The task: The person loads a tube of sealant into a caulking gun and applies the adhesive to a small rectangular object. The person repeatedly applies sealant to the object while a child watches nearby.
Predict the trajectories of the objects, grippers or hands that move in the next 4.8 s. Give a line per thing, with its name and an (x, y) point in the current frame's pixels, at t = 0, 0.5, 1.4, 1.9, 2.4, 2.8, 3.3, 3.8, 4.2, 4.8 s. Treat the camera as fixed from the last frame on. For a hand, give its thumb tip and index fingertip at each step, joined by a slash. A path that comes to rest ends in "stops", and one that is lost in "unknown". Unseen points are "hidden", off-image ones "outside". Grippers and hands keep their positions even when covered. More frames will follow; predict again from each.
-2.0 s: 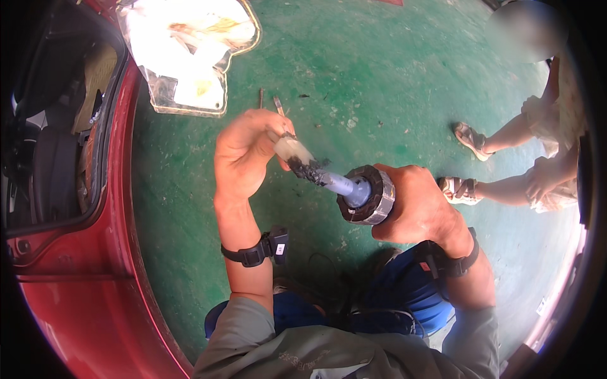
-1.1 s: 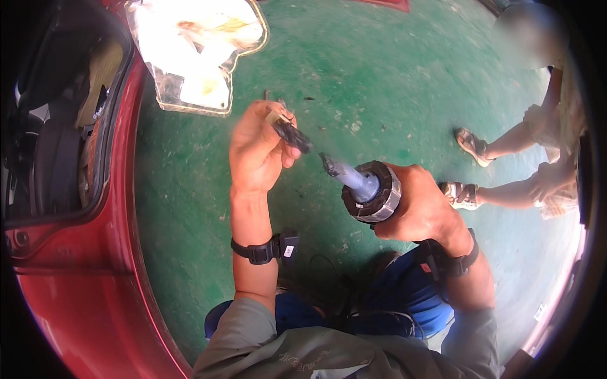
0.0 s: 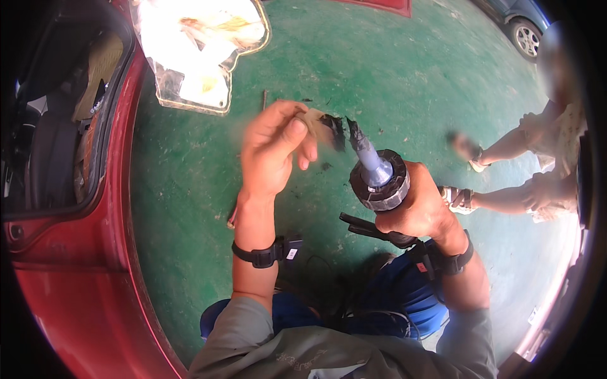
caulking gun with blue nozzle: (380, 185) (377, 185) (378, 174) (371, 184) (388, 171) (393, 166) (380, 167) (379, 165) (373, 168) (397, 157)
small white plastic bracket with black sealant: (323, 128) (316, 131) (318, 122) (315, 121) (288, 103) (295, 90) (332, 96) (334, 97) (332, 98) (310, 130)
left hand: (291, 120)/(305, 105) (287, 127)/(292, 115) (288, 125)/(289, 114) (281, 123)/(281, 112) (269, 110)/(286, 102) (285, 109)/(304, 100) (306, 114)/(320, 123) (303, 117)/(318, 129) (305, 117)/(320, 114) (298, 125)/(308, 109)
right hand: (378, 219)/(366, 174) (376, 215)/(365, 175) (381, 198)/(381, 164) (379, 205)/(377, 171) (378, 198)/(376, 158) (376, 193)/(377, 159) (371, 191)/(372, 154) (373, 190)/(377, 152) (369, 192)/(373, 157) (382, 177)/(387, 154)

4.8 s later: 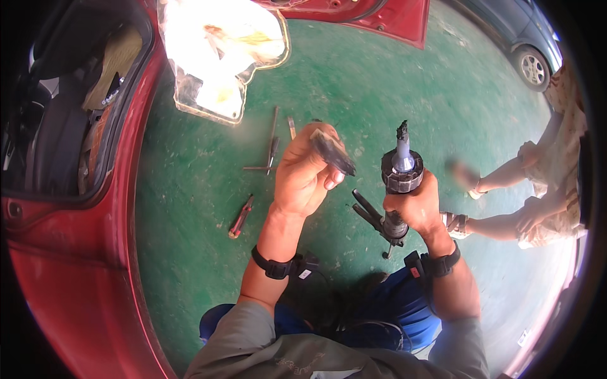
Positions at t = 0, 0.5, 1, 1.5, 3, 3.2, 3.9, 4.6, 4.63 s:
caulking gun with blue nozzle: (401, 182) (405, 177) (407, 179) (406, 180) (428, 174) (431, 173) (418, 188) (412, 180) (412, 179)
small white plastic bracket with black sealant: (331, 153) (323, 167) (318, 169) (349, 144) (336, 144) (340, 146) (344, 152) (343, 167) (343, 167)
left hand: (320, 146)/(330, 133) (316, 151)/(329, 142) (311, 145)/(334, 145) (327, 140)/(340, 129) (326, 148)/(328, 145) (328, 149)/(331, 146) (332, 149)/(332, 148) (335, 164)/(333, 161) (335, 164)/(333, 161)
right hand: (386, 199)/(392, 178) (391, 193)/(397, 172) (392, 195)/(398, 178) (391, 198)/(396, 176) (416, 188)/(421, 152) (412, 187)/(418, 157) (393, 203)/(400, 178) (392, 205)/(397, 170) (392, 205)/(398, 169)

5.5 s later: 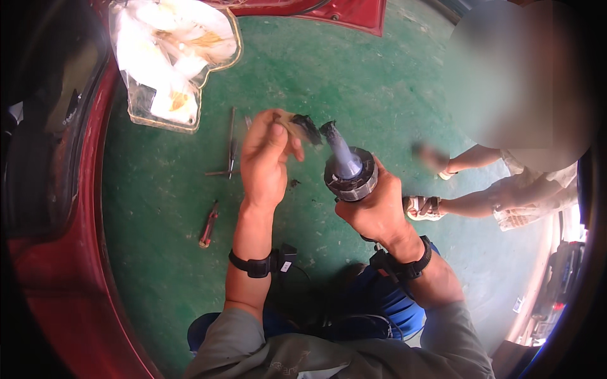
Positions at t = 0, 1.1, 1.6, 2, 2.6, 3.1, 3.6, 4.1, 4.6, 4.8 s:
caulking gun with blue nozzle: (351, 175) (347, 177) (349, 183) (345, 183) (348, 182) (353, 181) (349, 183) (348, 185) (352, 189) (357, 189)
small white plastic bracket with black sealant: (300, 127) (301, 131) (290, 125) (299, 132) (295, 129) (292, 128) (294, 134) (295, 135) (296, 134) (285, 143)
left hand: (276, 124)/(288, 111) (271, 124)/(282, 115) (270, 126)/(280, 116) (277, 130)/(291, 124) (268, 130)/(282, 117) (260, 124)/(272, 111) (262, 130)/(269, 121) (265, 132)/(264, 125) (265, 134)/(265, 125) (253, 136)/(266, 121)
right hand: (341, 197)/(345, 161) (344, 200)/(354, 165) (344, 206)/(345, 170) (342, 208)/(347, 172) (345, 206)/(354, 172) (349, 202)/(355, 167) (346, 206)/(351, 173) (348, 208)/(353, 175) (349, 214)/(348, 173) (352, 214)/(347, 177)

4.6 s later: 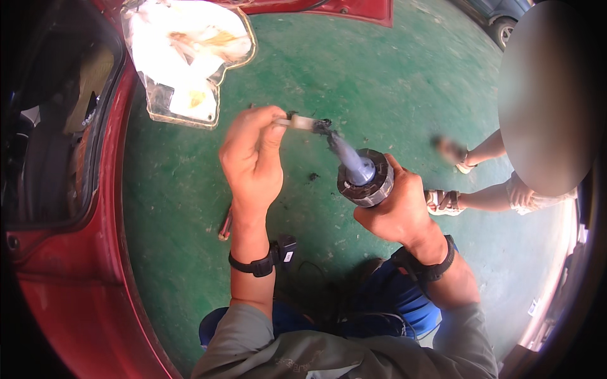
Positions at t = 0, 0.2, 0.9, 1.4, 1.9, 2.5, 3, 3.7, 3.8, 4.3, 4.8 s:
caulking gun with blue nozzle: (365, 178) (370, 178) (357, 198) (357, 189) (357, 181) (357, 183) (353, 179) (357, 179) (360, 176) (368, 162) (364, 159)
small white plastic bracket with black sealant: (305, 123) (295, 131) (312, 153) (305, 143) (303, 132) (304, 127) (299, 123) (296, 109) (298, 107) (319, 104) (317, 103)
left hand: (275, 124)/(276, 115) (264, 125)/(276, 112) (298, 147)/(307, 138) (279, 130)/(290, 116) (272, 124)/(283, 120) (274, 119)/(290, 112) (269, 120)/(282, 113) (275, 118)/(287, 120) (278, 118)/(291, 120) (297, 118)/(305, 126) (297, 119)/(307, 125)
right hand: (362, 203)/(361, 163) (365, 203)/(360, 166) (359, 234)/(345, 198) (355, 218)/(347, 180) (358, 204)/(361, 171) (355, 206)/(354, 173) (352, 202)/(356, 172) (351, 203)/(353, 170) (353, 199)/(356, 166) (360, 184)/(373, 151) (359, 180)/(381, 146)

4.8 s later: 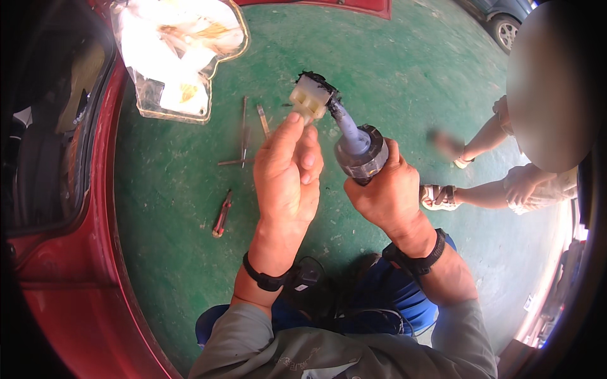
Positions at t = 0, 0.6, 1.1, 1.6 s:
caulking gun with blue nozzle: (361, 154) (376, 163) (364, 163) (353, 175)
small white plastic bracket with black sealant: (312, 96) (302, 103) (309, 109) (284, 101)
left hand: (291, 114)/(301, 120) (278, 116)/(277, 107) (275, 118)/(275, 105) (260, 114)/(256, 106)
right hand: (355, 176)/(379, 141) (364, 185)/(372, 145) (364, 188)/(373, 157) (356, 198)/(364, 162)

